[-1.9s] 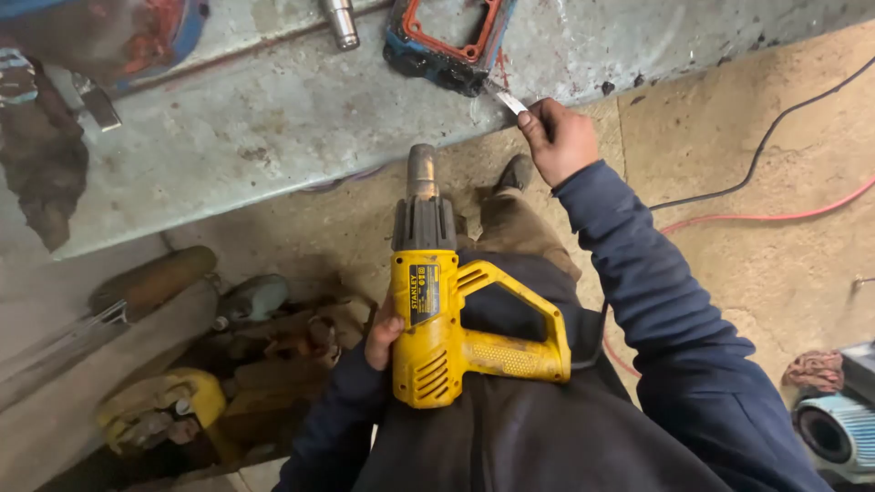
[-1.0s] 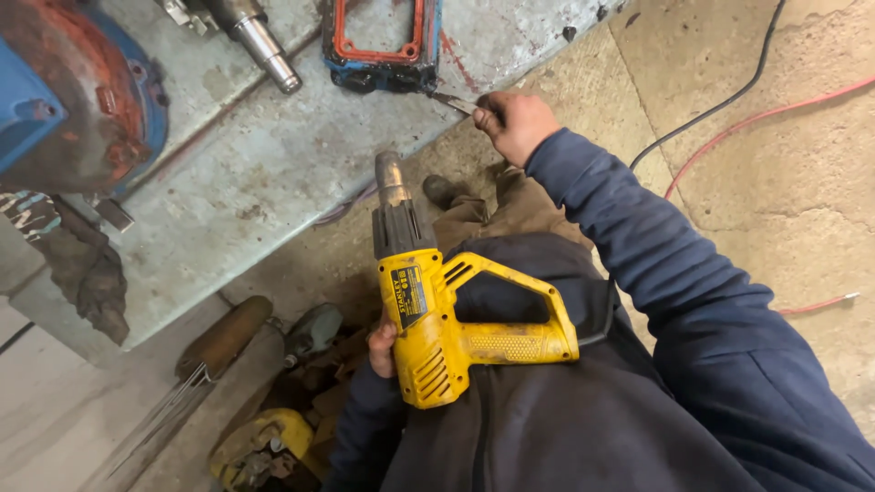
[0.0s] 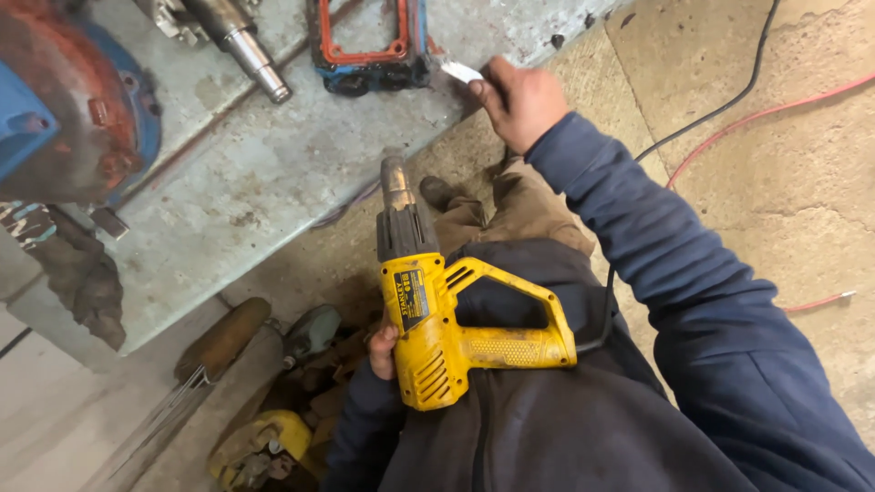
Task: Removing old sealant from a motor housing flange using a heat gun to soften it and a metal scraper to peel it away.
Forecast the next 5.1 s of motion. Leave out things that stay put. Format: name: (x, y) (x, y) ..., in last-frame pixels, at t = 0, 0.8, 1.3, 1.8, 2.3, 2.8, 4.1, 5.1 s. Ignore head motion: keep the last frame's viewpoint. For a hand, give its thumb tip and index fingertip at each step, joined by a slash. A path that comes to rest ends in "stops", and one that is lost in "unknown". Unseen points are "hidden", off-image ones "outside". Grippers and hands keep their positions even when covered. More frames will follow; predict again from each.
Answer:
yellow Stanley heat gun: (425, 306) (427, 314) (428, 317) (443, 298) (461, 297) (462, 292) (452, 289) (448, 316)
thin metal scraper blade: (462, 72) (506, 108) (487, 95) (519, 149) (484, 113) (475, 131) (470, 128) (461, 119)
left hand: (392, 330)/(416, 295) (396, 335)/(419, 299) (398, 338)/(418, 300) (413, 321)/(444, 304) (433, 317)/(455, 275) (432, 312)/(447, 268) (422, 310)/(442, 277) (423, 350)/(414, 274)
right hand: (476, 86)/(490, 84) (513, 124)/(514, 148) (498, 118)/(501, 132) (525, 167)/(529, 171) (502, 138)/(488, 143) (479, 157)/(485, 167) (477, 151)/(463, 154) (453, 140)/(447, 146)

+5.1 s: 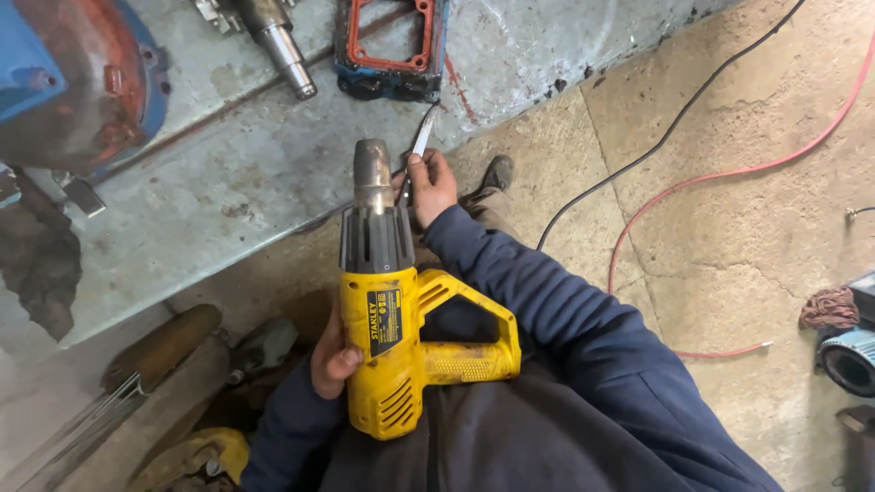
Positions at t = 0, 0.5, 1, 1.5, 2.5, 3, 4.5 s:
yellow Stanley heat gun: (388, 323) (385, 318) (394, 315) (394, 312) (400, 307) (396, 303) (402, 309)
thin metal scraper blade: (421, 139) (421, 136) (428, 141) (423, 133) (530, 130) (506, 141) (410, 137)
left hand: (357, 354)/(360, 280) (354, 349)/(362, 282) (365, 341)/(375, 270) (362, 341)/(375, 271) (371, 330)/(382, 268) (365, 328)/(379, 266) (368, 328)/(401, 282)
right hand: (412, 158)/(407, 163) (413, 152)/(407, 157) (428, 165)/(422, 171) (420, 154)/(412, 157) (524, 153)/(507, 150) (510, 158)/(507, 164) (424, 149)/(433, 159)

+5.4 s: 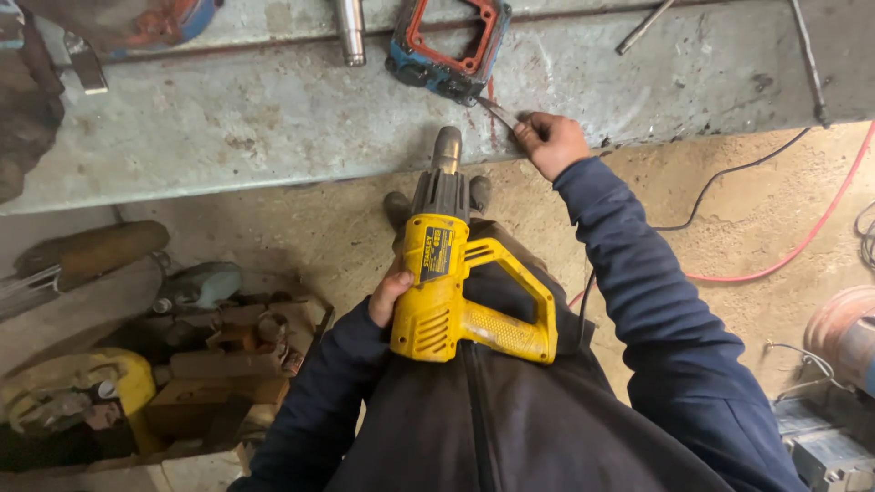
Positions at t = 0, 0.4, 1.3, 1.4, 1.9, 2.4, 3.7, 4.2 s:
thin metal scraper blade: (502, 116) (506, 113) (502, 111) (501, 111) (499, 109) (488, 107) (480, 41) (458, 62)
square blue and red housing flange: (448, 37) (448, 37) (448, 37) (448, 37) (448, 37) (448, 37) (405, 51) (398, 57)
left hand: (409, 276)/(444, 247) (412, 277)/(435, 236) (412, 277)/(426, 234) (415, 276)/(431, 236) (410, 267)/(431, 232) (406, 264)/(436, 260) (395, 276)/(436, 254) (400, 290)/(429, 257)
right hand: (518, 127)/(528, 136) (520, 126)/(523, 132) (515, 124)/(521, 128) (514, 125)/(517, 126) (509, 121)/(514, 121) (500, 119)/(505, 119) (493, 51)/(495, 33) (480, 74)/(479, 63)

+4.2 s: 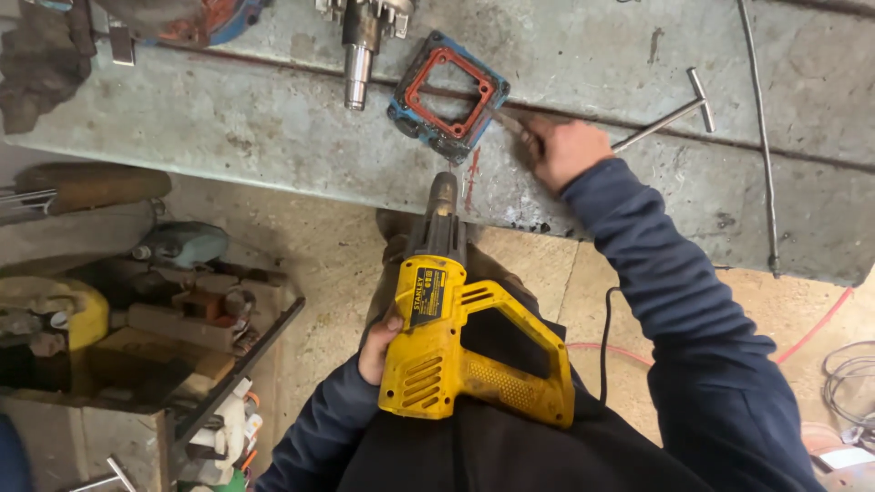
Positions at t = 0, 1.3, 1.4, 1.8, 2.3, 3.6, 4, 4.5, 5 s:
yellow Stanley heat gun: (433, 312) (429, 280) (438, 272) (451, 246) (455, 226) (431, 227) (422, 225) (442, 234) (460, 256)
thin metal scraper blade: (507, 123) (568, 190) (577, 199) (565, 194) (560, 185) (557, 166) (585, 171) hidden hidden
square blue and red housing flange: (448, 96) (555, 118) (555, 118) (555, 118) (555, 118) (555, 118) (555, 118) (537, 96) (571, 87)
left hand: (398, 322)/(434, 295) (393, 285)/(441, 260) (411, 268)/(443, 241) (429, 237)/(460, 216) (433, 204)/(467, 212) (408, 214)/(445, 215) (396, 213)/(430, 208) (413, 229)/(453, 211) (428, 262)/(459, 232)
right hand: (524, 139)/(526, 128) (562, 216)/(572, 206) (568, 219)/(577, 213) (550, 211)/(560, 208) (547, 206)/(552, 208) (553, 180)/(541, 181) (573, 186)/(586, 167) (581, 148)/(589, 149) (640, 120)/(648, 121)

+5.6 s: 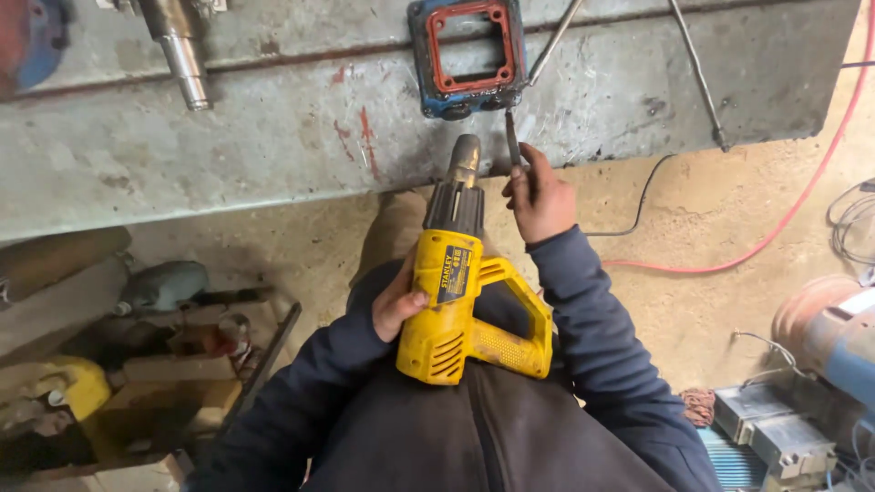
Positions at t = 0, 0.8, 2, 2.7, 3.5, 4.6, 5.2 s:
thin metal scraper blade: (513, 141) (512, 150) (496, 157) (545, 134) (518, 143) (549, 128) (525, 135)
left hand: (423, 297)/(442, 240) (419, 294)/(443, 235) (419, 287)/(435, 230) (419, 282)/(438, 227) (418, 284)/(439, 229) (410, 280)/(432, 230) (421, 278)/(447, 231)
right hand: (515, 171)/(520, 146) (519, 172)/(524, 157) (506, 174)/(511, 159) (542, 154)/(544, 143) (527, 159)/(530, 149) (544, 152)/(547, 144) (528, 162)/(532, 154)

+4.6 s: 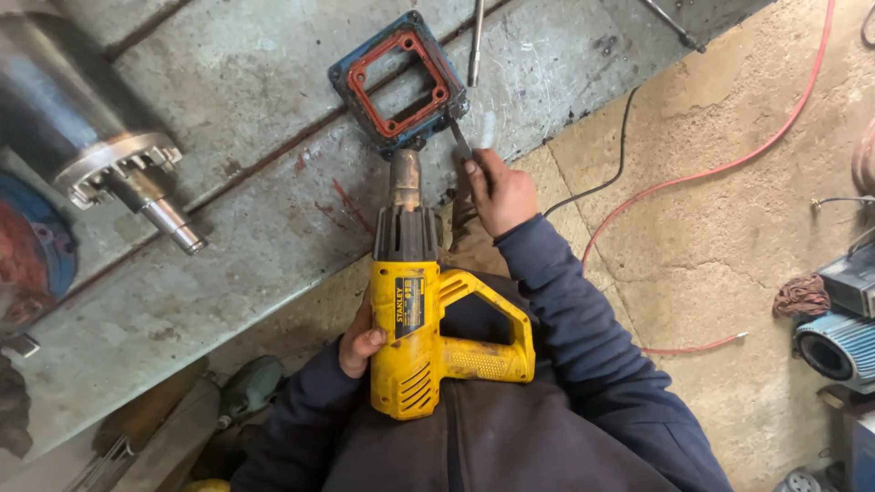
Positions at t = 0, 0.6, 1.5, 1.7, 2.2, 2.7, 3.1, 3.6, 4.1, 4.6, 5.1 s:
thin metal scraper blade: (461, 142) (443, 156) (433, 165) (450, 141) (439, 149) (438, 151) (432, 154) (554, 133) (567, 118) (566, 186) (593, 110)
left hand: (379, 337)/(397, 273) (385, 333)/(408, 271) (380, 336)/(405, 268) (377, 341)/(405, 271) (367, 338)/(389, 271) (371, 335)/(403, 275) (374, 336)/(405, 275) (365, 342)/(405, 291) (369, 328)/(397, 291) (388, 324)/(417, 292) (392, 328)/(416, 292)
right hand: (465, 166)/(467, 156) (456, 180)/(458, 170) (448, 181)/(450, 169) (458, 167)/(464, 160) (444, 172)/(448, 170) (449, 160)/(457, 159) (450, 174)/(455, 168) (557, 162)/(537, 167) (572, 136)/(560, 153) (566, 196)/(552, 206) (598, 127)/(581, 142)

